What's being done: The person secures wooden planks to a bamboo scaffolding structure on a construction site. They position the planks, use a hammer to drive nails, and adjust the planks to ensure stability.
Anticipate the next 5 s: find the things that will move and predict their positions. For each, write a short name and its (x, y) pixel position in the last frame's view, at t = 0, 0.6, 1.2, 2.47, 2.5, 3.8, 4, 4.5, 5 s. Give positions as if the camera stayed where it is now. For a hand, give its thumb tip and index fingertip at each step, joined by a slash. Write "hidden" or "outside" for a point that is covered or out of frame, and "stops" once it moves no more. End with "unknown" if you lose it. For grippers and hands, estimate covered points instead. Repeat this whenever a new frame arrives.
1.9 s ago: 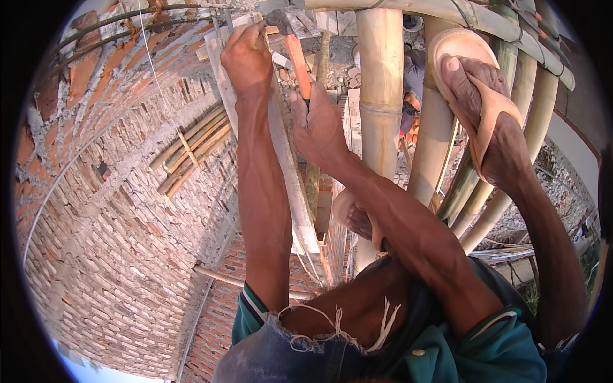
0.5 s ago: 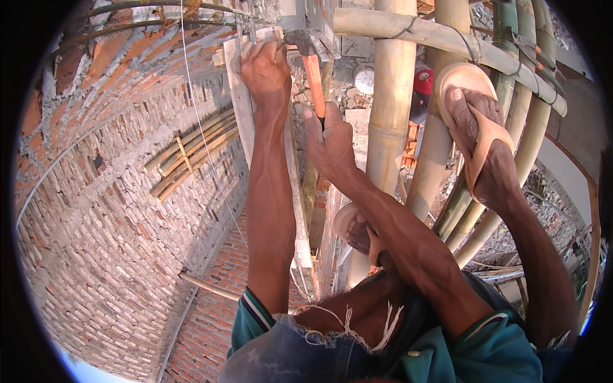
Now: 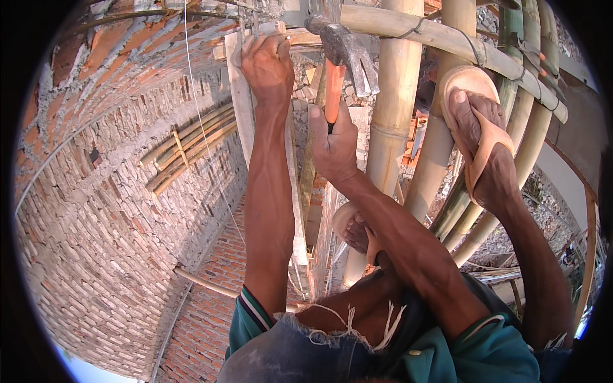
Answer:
claw hammer with orange and black handle: (334, 86) (340, 79) (353, 87) (357, 97) (357, 95) (358, 100) (331, 85) (356, 110) (329, 78)
left hand: (287, 41)/(283, 37) (274, 46)/(266, 34) (247, 68)/(256, 82) (250, 67)/(260, 86) (250, 66)/(259, 84) (245, 67)/(253, 83) stops
right hand: (311, 107)/(318, 113) (320, 104)/(321, 109) (338, 109)/(340, 123) (329, 109)/(330, 126) (325, 108)/(328, 123) (322, 102)/(330, 120) (316, 106)/(320, 125) (315, 103)/(320, 122) (315, 101)/(318, 116)

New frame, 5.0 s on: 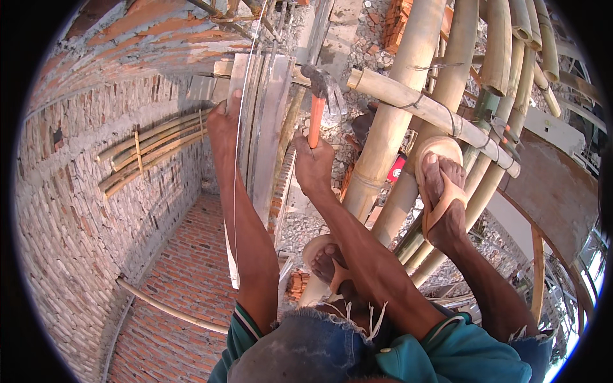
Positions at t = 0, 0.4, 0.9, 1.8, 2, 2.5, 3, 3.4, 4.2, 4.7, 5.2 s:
claw hammer with orange and black handle: (316, 121) (329, 124) (311, 124) (318, 129) (326, 125) (319, 119) (318, 117) (313, 117) (433, 96) hidden (509, 116)
left hand: (241, 89)/(236, 104) (239, 88)/(239, 108) (240, 89)/(239, 105) (239, 89)/(237, 107) (239, 89)/(237, 110) (241, 89)/(238, 104) (243, 89)/(238, 101) (243, 88)/(238, 101) (264, 154)/(223, 133) (281, 156)/(243, 134) (275, 164)/(236, 148)
right hand: (299, 139)/(299, 154) (303, 134)/(303, 154) (298, 135)/(299, 153) (298, 133)/(300, 153) (301, 133)/(300, 149) (297, 134)/(298, 151) (297, 132)/(301, 151) (298, 131)/(302, 148) (385, 95)/(383, 129) unknown

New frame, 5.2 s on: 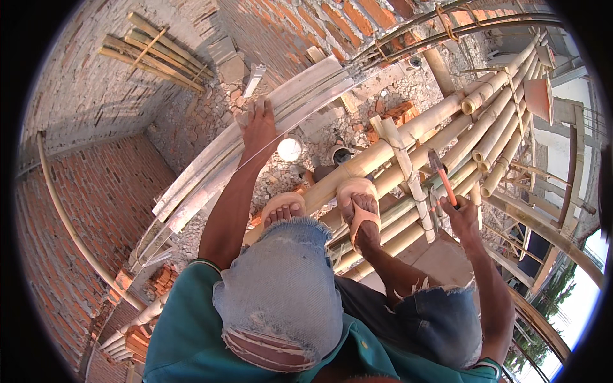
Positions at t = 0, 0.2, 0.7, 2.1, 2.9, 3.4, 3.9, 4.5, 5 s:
claw hammer with orange and black handle: (446, 184) (445, 169) (449, 137) (443, 128) (450, 128) (452, 129) (446, 130) (449, 130) (453, 127)
left hand: (279, 133)/(267, 102) (280, 136)/(268, 101) (274, 132)/(263, 100) (342, 107)/(337, 108) (316, 117)/(300, 95) (295, 120)/(282, 100) (219, 155)/(213, 150) (224, 158)/(218, 156) (230, 153)/(222, 152)
right hand: (443, 199)/(450, 214) (441, 182)/(443, 195) (452, 156)/(457, 161) (447, 142)/(454, 140) (450, 140)/(457, 140) (450, 138)/(459, 138) (450, 143)/(457, 142) (452, 143)/(460, 141) (452, 136)/(461, 135)

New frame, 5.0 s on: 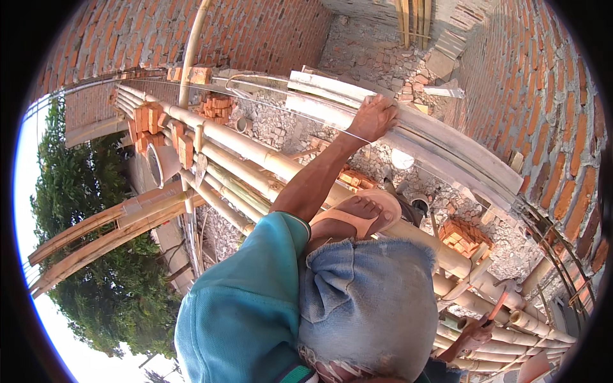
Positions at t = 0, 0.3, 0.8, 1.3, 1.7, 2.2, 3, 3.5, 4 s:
claw hammer with orange and black handle: (495, 310) (497, 308) (483, 280) (303, 196) (226, 169) (247, 106) (253, 109) (247, 114) (243, 115)
left hand: (396, 123)/(393, 114) (398, 122)/(395, 115) (398, 125)/(399, 113) (233, 210)/(273, 162) (179, 161)/(202, 148) (238, 81)/(239, 84) (247, 82)/(247, 83) (241, 86)/(241, 88) (237, 89)/(238, 91)
right hand: (488, 313)/(490, 320) (490, 312)/(491, 319) (477, 294)/(485, 294) (329, 228)/(327, 209) (353, 235)/(354, 213) (398, 249)/(404, 242) (275, 164)/(283, 157) (314, 128)/(319, 120) (324, 109)/(326, 103)

